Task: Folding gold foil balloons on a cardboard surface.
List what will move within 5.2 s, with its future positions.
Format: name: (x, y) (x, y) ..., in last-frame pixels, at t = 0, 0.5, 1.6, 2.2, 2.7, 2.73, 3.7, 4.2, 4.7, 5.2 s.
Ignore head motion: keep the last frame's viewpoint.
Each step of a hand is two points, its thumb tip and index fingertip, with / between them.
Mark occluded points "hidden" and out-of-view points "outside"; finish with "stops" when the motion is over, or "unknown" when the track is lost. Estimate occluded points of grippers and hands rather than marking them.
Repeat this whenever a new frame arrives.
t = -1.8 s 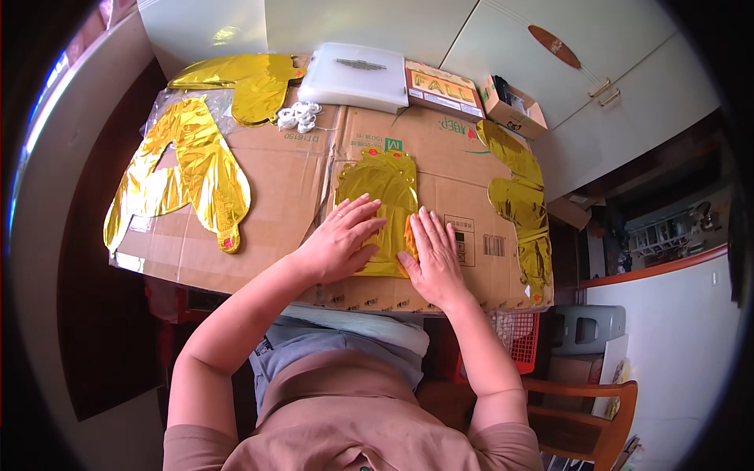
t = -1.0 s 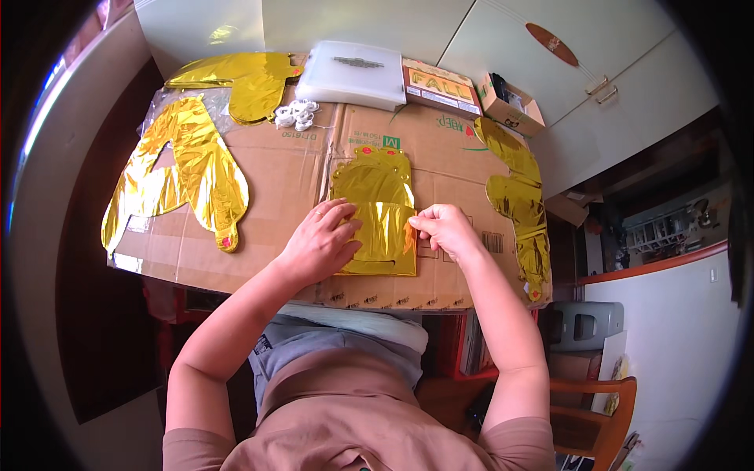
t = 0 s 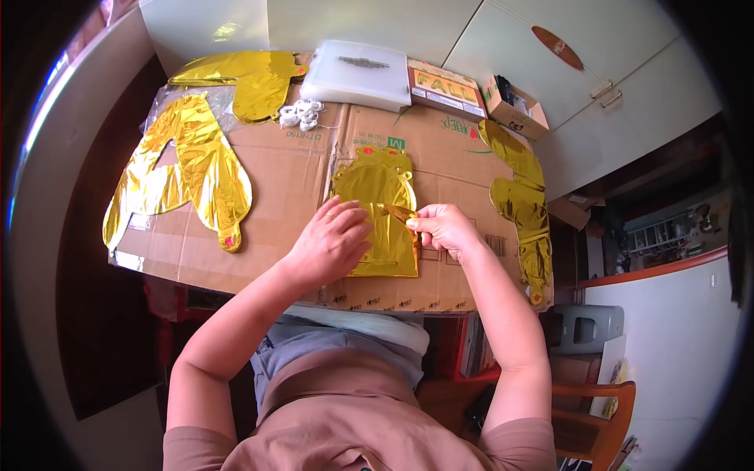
folded gold foil balloon stack: (376, 213) (376, 212) (375, 215) (374, 215) (375, 216) (375, 215) (375, 216) (378, 218) (375, 216) (378, 234)
left hand: (363, 246)/(370, 226) (369, 249)/(380, 228) (348, 240)/(352, 223) (347, 240)/(354, 222) (350, 244)/(355, 222) (350, 244)/(355, 223) (345, 243)/(350, 223) (346, 245)/(352, 224) (343, 245)/(350, 223) (345, 264)/(354, 237)
right hand: (408, 221)/(412, 225) (408, 224)/(417, 208) (383, 250)/(402, 206) (399, 246)/(405, 209) (406, 243)/(410, 208) (408, 241)/(413, 207) (400, 252)/(401, 228) (567, 261)/(576, 263) (417, 232)/(414, 222) (416, 257)/(413, 242)

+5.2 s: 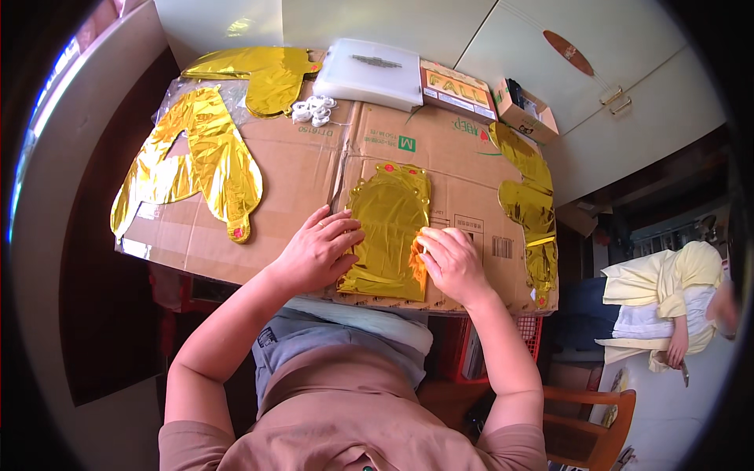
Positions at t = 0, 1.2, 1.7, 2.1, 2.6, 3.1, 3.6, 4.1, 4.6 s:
left hand: (353, 259)/(362, 233) (346, 281)/(354, 259) (327, 255)/(328, 232) (329, 247)/(334, 230) (224, 308)/(229, 308) (189, 263)/(187, 267) (255, 331)/(253, 332) (365, 294)/(384, 275) (353, 292)/(357, 246)
right hand: (424, 256)/(421, 240) (412, 267)/(410, 244) (409, 269)/(410, 243) unknown

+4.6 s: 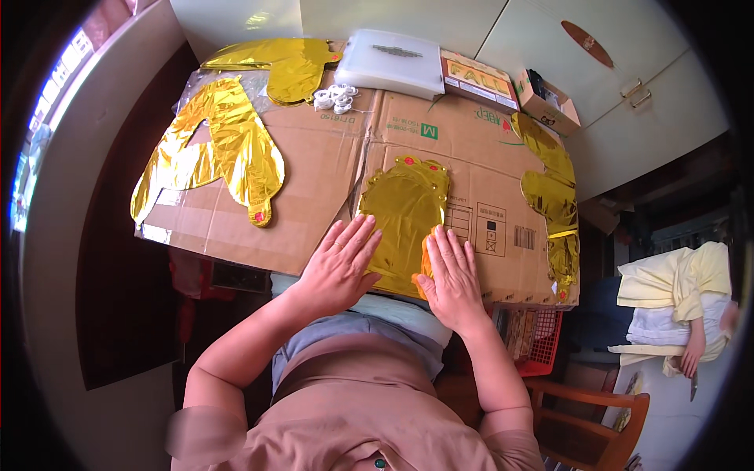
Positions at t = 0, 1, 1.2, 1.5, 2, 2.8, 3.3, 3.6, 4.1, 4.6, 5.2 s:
left hand: (373, 278)/(379, 231) (395, 268)/(415, 245) (395, 269)/(414, 246) (394, 269)/(415, 246) stops
right hand: (418, 277)/(432, 236) (418, 276)/(432, 235) (435, 266)/(450, 231) (444, 257)/(444, 261) (436, 242)/(439, 242) (429, 238)/(433, 241) (430, 237)/(432, 235) (436, 239)/(447, 227) (436, 258)/(445, 244) (437, 235)/(446, 238) (427, 252)/(446, 219)

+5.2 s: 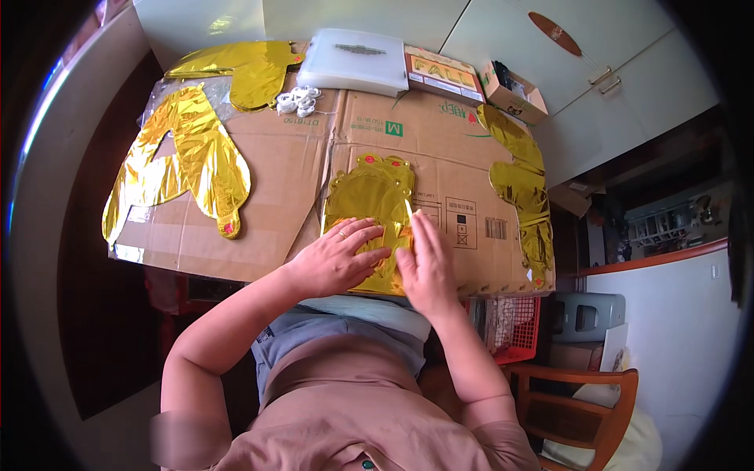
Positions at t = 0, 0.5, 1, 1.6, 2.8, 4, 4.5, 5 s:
right hand: (398, 250)/(415, 216) (378, 268)/(397, 224) (388, 261)/(406, 227) (411, 251)/(418, 252) (399, 241)/(404, 244) (405, 239)/(414, 238) (406, 240)/(415, 228) (377, 265)/(395, 220)

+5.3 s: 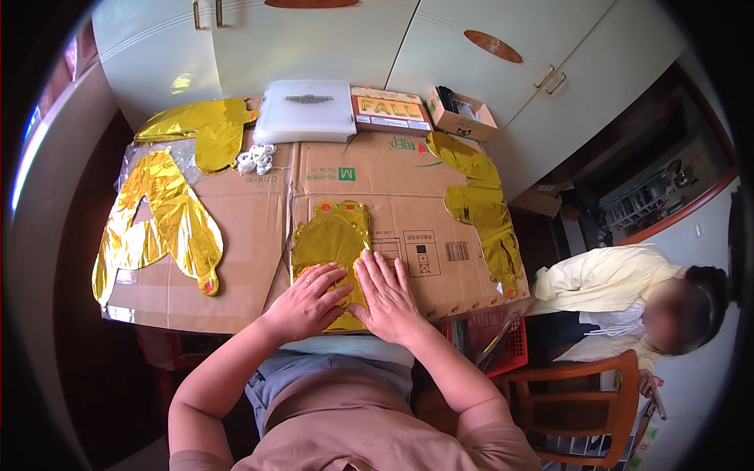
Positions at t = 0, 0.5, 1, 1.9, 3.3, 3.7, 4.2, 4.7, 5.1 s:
right hand: (349, 306)/(360, 260) (350, 306)/(361, 260) (354, 301)/(369, 255) (443, 212)/(453, 198) outside outside (385, 293)/(384, 286) (375, 288)/(376, 275) (370, 287)/(371, 275)

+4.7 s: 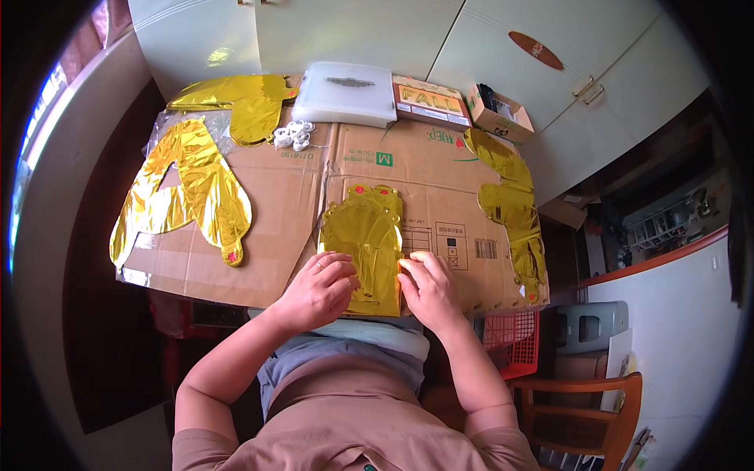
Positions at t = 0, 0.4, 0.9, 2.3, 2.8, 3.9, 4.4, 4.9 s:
folded gold foil balloon stack: (362, 250) (360, 250) (359, 250) (360, 248) (360, 247) (359, 249) (359, 249) (373, 268)
left hand: (347, 290)/(356, 283) (344, 292)/(350, 282) (334, 288)/(337, 269) (381, 285)/(394, 272) (380, 288)/(394, 273) (380, 289)/(393, 273) (379, 289)/(394, 274) (332, 295)/(349, 286)
right hand: (401, 276)/(404, 262) (397, 275)/(399, 262) (397, 275)/(399, 261) (401, 263)/(406, 266) (398, 260)/(405, 263) (407, 281)/(402, 263) (400, 286)/(399, 264) (413, 303)/(411, 280)

